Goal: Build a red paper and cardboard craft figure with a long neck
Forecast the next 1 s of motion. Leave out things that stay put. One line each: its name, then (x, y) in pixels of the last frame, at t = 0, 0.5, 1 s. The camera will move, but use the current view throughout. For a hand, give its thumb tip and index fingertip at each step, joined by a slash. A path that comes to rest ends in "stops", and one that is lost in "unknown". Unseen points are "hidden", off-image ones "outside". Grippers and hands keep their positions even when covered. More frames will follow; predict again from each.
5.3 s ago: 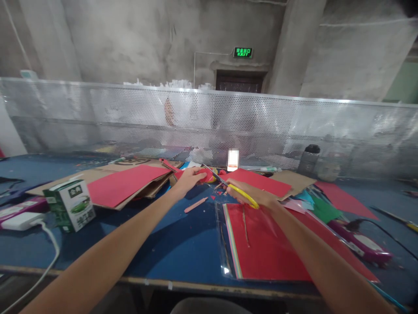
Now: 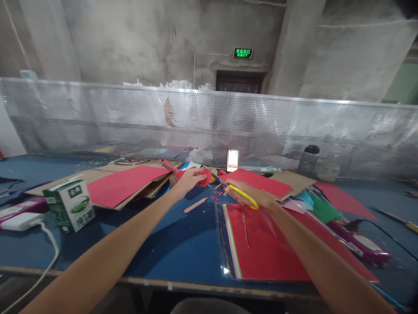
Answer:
yellow-handled scissors: (234, 188) (234, 187) (234, 202)
small red paper cutout: (205, 177) (205, 178) (207, 186)
right hand: (224, 189)/(232, 195) (225, 188)/(229, 194) (233, 204)/(233, 200)

